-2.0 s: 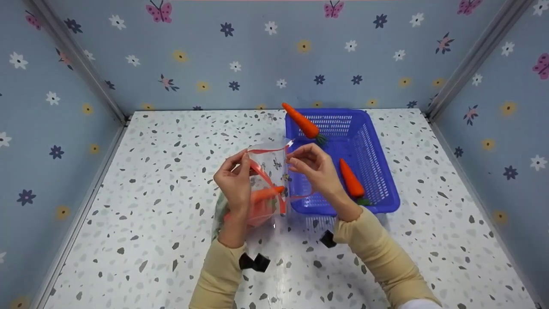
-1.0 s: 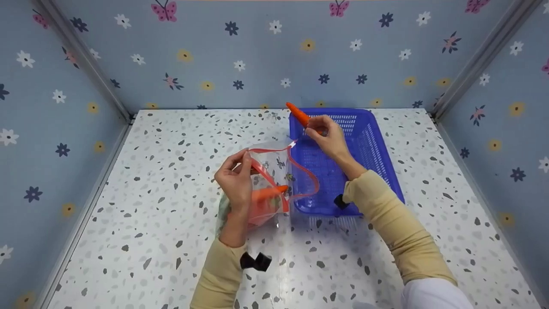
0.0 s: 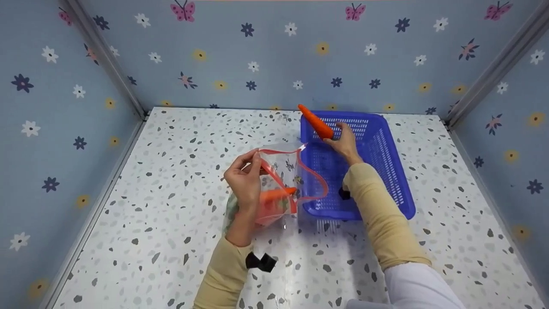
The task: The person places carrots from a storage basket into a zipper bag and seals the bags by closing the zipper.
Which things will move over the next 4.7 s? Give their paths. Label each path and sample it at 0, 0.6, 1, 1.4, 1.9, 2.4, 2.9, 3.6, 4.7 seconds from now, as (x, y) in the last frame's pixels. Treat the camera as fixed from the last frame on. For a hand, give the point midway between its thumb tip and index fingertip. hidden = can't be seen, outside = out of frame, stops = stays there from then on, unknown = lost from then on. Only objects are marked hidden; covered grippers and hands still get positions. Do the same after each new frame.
orange toy carrot: (319, 125) (319, 125) (319, 125) (319, 126) (318, 122) (320, 111) (324, 120) (322, 161) (291, 170)
right hand: (324, 127) (319, 130) (318, 130) (319, 131) (319, 129) (323, 120) (330, 129) (333, 165) (290, 170)

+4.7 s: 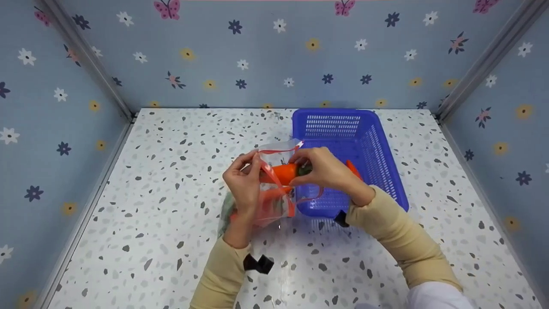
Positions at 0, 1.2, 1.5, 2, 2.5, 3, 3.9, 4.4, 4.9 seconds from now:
orange toy carrot: (353, 170) (353, 170) (353, 170) (353, 170) (358, 178) (359, 179) (356, 181) (357, 175) (360, 171)
right hand: (283, 171) (310, 160) (321, 165) (339, 173) (348, 175) (353, 179) (350, 188) (355, 178) (361, 175)

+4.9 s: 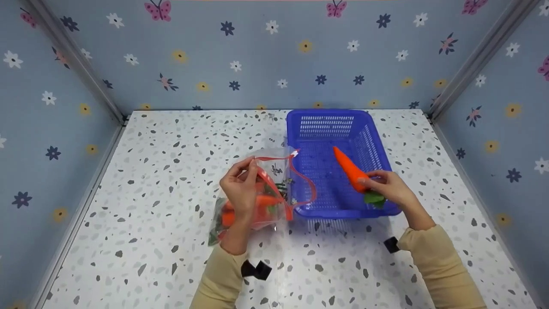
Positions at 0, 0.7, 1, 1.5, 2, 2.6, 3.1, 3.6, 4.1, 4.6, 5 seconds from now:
clear zipper bag with red zip: (263, 196) (263, 196) (263, 196) (264, 197) (264, 197) (263, 196) (262, 193) (263, 194) (263, 194) (261, 192) (256, 184)
orange toy carrot: (353, 173) (340, 186) (325, 190) (302, 186) (282, 183) hidden hidden hidden hidden (259, 205) (244, 197)
left hand: (249, 156) (250, 157) (249, 156) (250, 157) (250, 156) (250, 156) (243, 151) (242, 145) (246, 143) (243, 141) (240, 141)
right hand: (356, 175) (345, 189) (331, 191) (308, 183) (284, 177) (276, 173) (287, 168) (300, 164) (291, 168) (294, 161) (296, 143)

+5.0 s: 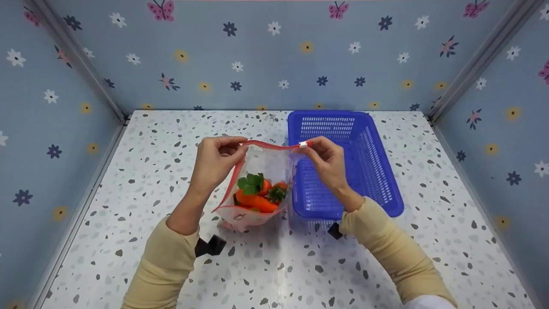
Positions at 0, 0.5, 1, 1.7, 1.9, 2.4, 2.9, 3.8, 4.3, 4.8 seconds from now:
clear zipper bag with red zip: (257, 185) (255, 177) (233, 175) (242, 173) (238, 174) (232, 178) (229, 179) (257, 170) (251, 174) (248, 175)
orange toy carrot: (245, 197) (245, 189) (246, 188) (247, 185) (244, 186) hidden hidden hidden hidden hidden
left hand: (242, 141) (243, 147) (277, 152) (300, 133) (292, 129) (289, 133) (289, 137) (246, 139) (209, 149) (177, 157)
right hand: (298, 143) (295, 131) (290, 127) (291, 131) (290, 131) (291, 137) (294, 140) (309, 129) (307, 133) (306, 135)

